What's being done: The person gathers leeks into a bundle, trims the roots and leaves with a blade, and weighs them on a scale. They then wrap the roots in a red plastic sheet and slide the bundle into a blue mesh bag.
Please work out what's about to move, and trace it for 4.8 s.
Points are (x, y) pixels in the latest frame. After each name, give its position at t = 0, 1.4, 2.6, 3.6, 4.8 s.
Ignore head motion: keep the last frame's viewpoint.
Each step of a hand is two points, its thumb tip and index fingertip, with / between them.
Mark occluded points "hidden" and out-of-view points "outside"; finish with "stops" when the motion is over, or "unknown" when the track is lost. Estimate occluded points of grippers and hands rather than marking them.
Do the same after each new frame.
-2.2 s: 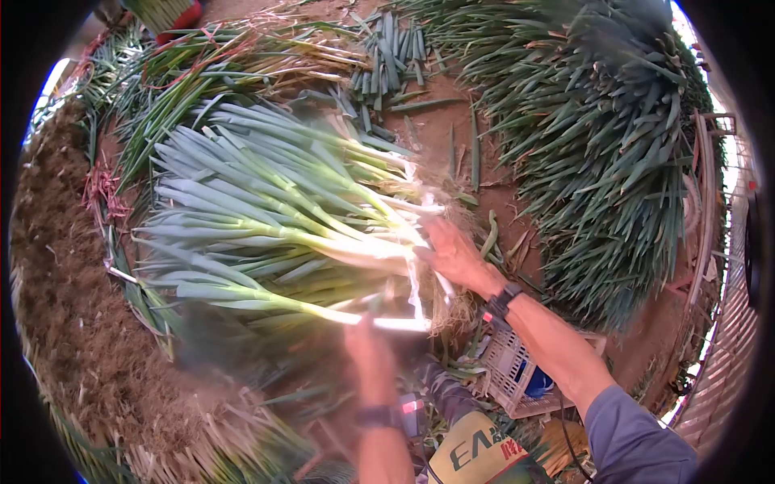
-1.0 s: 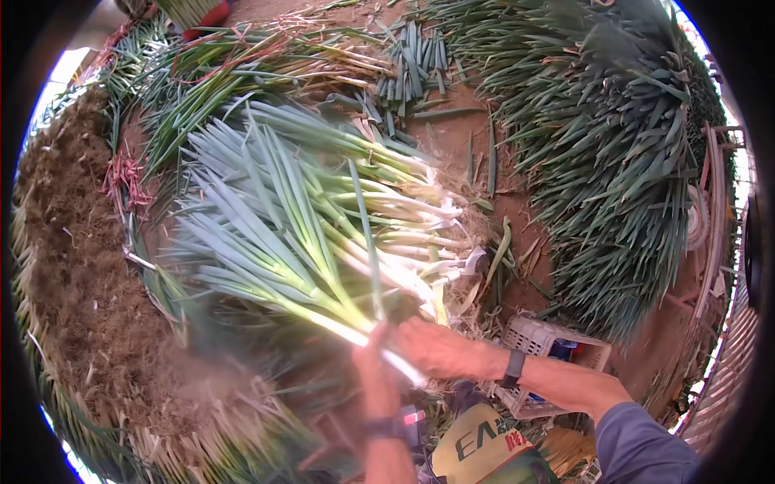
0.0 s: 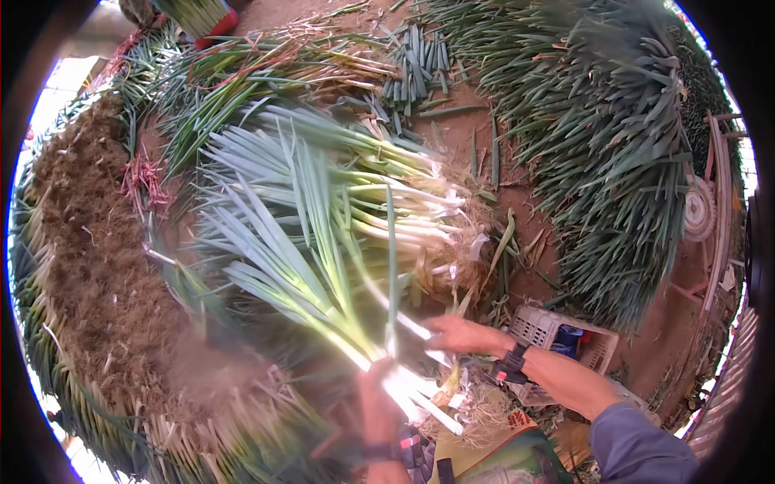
bunch of leeks: (339, 327) (318, 408) (454, 474) outside outside
left hand: (388, 364)/(389, 357) (342, 446)/(348, 432) outside/(452, 483) (401, 476)/(394, 448) outside
right hand: (424, 344)/(415, 328) (463, 462)/(453, 450) outside outside outside

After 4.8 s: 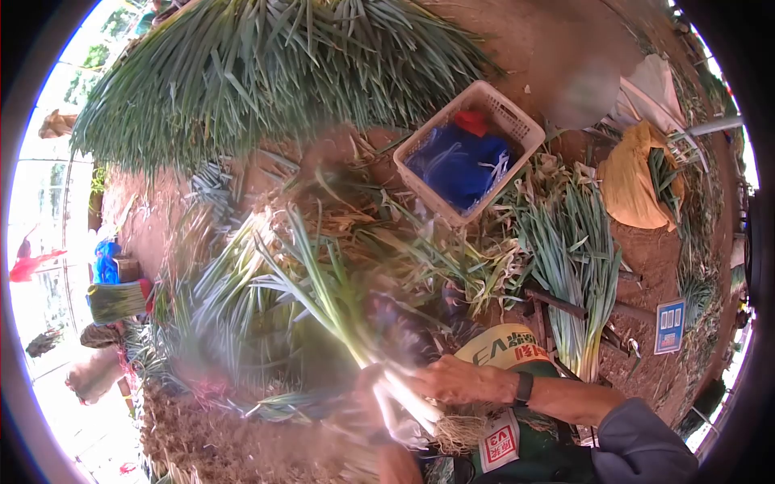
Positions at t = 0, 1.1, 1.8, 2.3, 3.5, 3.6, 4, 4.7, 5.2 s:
bunch of leeks: (355, 342) (364, 333) (378, 332) (376, 342) (381, 330) (382, 331) (387, 333) stops
left hand: (379, 367)/(393, 354) (382, 352)/(393, 345) (403, 350)/(416, 344) (396, 359)/(413, 351) (407, 348)/(423, 349) (409, 349)/(419, 348) (407, 346)/(421, 345) (409, 354)/(418, 350) (411, 347)/(419, 345)
right hand: (422, 394)/(394, 377) (589, 316)/(582, 301) (436, 398)/(450, 395) (473, 329)/(456, 306) (428, 363)/(428, 344) (425, 377)/(422, 349) (440, 367)/(440, 346) (430, 363)/(432, 355) (429, 371)/(437, 366)

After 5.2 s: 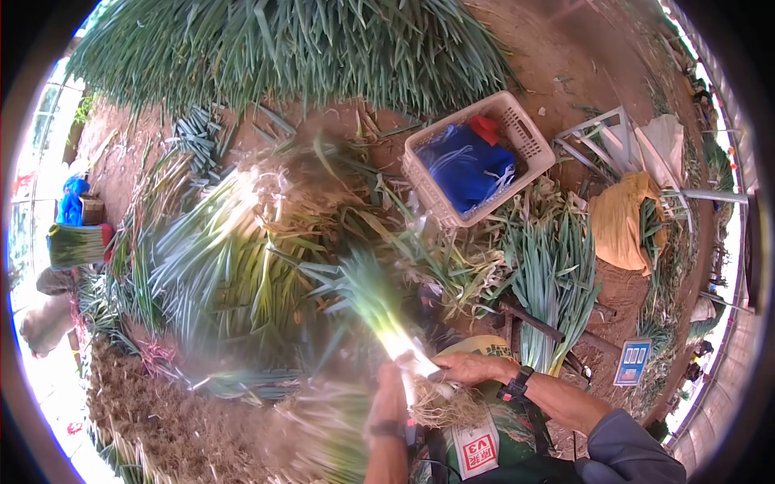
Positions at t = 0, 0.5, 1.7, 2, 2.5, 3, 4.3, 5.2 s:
bunch of leeks: (387, 329) (388, 327) (389, 324) (388, 325) (389, 322) (398, 317) (398, 322) (393, 325)
left hand: (406, 350)/(414, 348) (412, 348)/(413, 344) (410, 348)/(410, 347) (406, 345)/(404, 347) (404, 343)/(406, 345) (411, 342)/(416, 344) (409, 361)/(410, 349) (411, 364)/(411, 364)
right hand: (428, 378)/(431, 373) (412, 348)/(418, 346) (415, 361)/(415, 361) (443, 388)/(443, 390) (497, 319)/(495, 282) (438, 354)/(435, 348) (438, 371)/(432, 359) (437, 383)/(433, 367)

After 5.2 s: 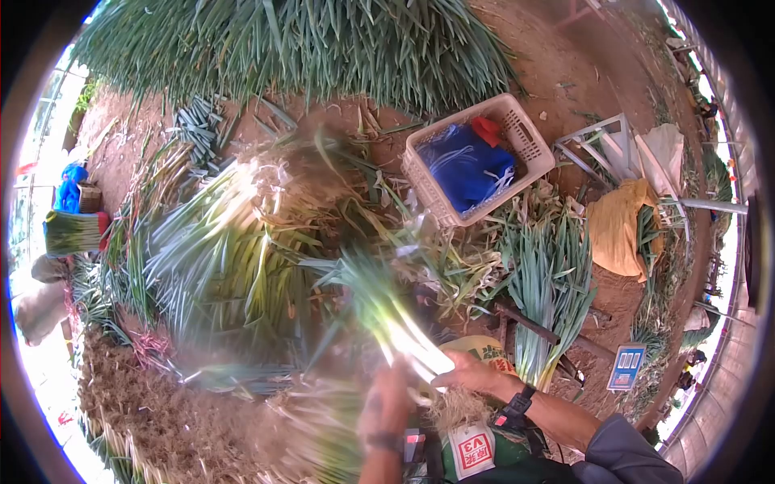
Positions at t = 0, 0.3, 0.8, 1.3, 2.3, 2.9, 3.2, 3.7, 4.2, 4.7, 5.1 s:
bunch of leeks: (390, 321) (396, 316) (397, 325) (407, 320) (453, 289) (530, 297) (549, 286) (632, 268) (570, 351) (554, 362) (544, 362)
left hand: (406, 361)/(407, 361) (414, 371)/(406, 357) (406, 353)/(421, 350) (404, 353)/(409, 338) (469, 326)/(470, 324) (535, 317)/(534, 316) (556, 314)/(547, 291) (651, 268)/(647, 250) (585, 350)/(583, 341) (558, 375)/(563, 370) (550, 367)/(553, 368)
right hand: (433, 381)/(429, 364) (439, 371)/(432, 354) (433, 385)/(429, 363) (465, 401)/(457, 384) (501, 418)/(505, 389) (554, 421)/(568, 397) (558, 417)/(572, 396) (625, 379)/(641, 369) (569, 402)/(582, 392) (547, 409)/(558, 402) (540, 408)/(551, 401)

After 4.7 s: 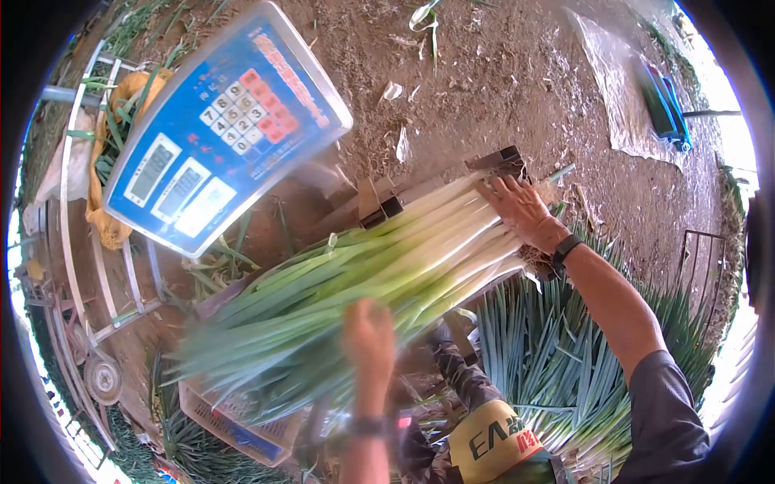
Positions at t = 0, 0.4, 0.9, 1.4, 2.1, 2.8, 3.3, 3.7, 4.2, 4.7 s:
left hand: (384, 312)/(369, 299) (379, 312)/(378, 300) (381, 310)/(374, 300) (361, 267)/(347, 245) (350, 271)/(334, 254) (242, 272)/(236, 270) (385, 422)/(375, 412) (419, 453)/(407, 433) (412, 477)/(421, 453) (419, 466)/(405, 449)
right hand: (501, 207)/(477, 181) (499, 213)/(478, 185) (491, 220)/(479, 183) (451, 240)/(447, 201) (459, 231)/(448, 198) (459, 233)/(447, 201) (478, 235)/(470, 215) (513, 334)/(518, 328) (442, 482)/(442, 465) (457, 440)/(457, 431)

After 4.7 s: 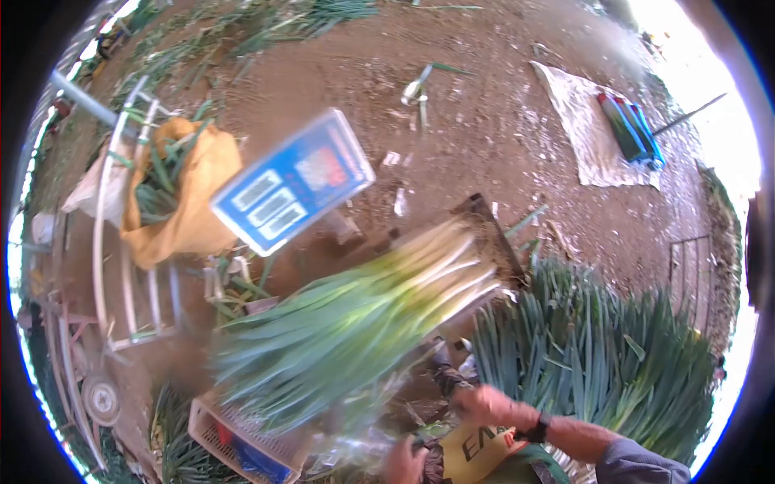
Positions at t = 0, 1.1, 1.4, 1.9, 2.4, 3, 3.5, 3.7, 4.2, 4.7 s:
left hand: (426, 448)/(412, 436) (393, 320)/(388, 292) (376, 300)/(371, 272) (378, 318)/(368, 293) (404, 439)/(398, 428) outside outside (217, 467)/(216, 459) (114, 366)/(122, 365) (101, 334)/(108, 330)
right hand: (455, 413)/(454, 406) (475, 249)/(468, 239) (476, 252)/(468, 245) (465, 273)/(455, 259) (484, 338)/(484, 331) (456, 457)/(458, 451) (424, 450)/(430, 446) (399, 453)/(407, 451) (341, 480)/(352, 476) (293, 483)/(304, 480)

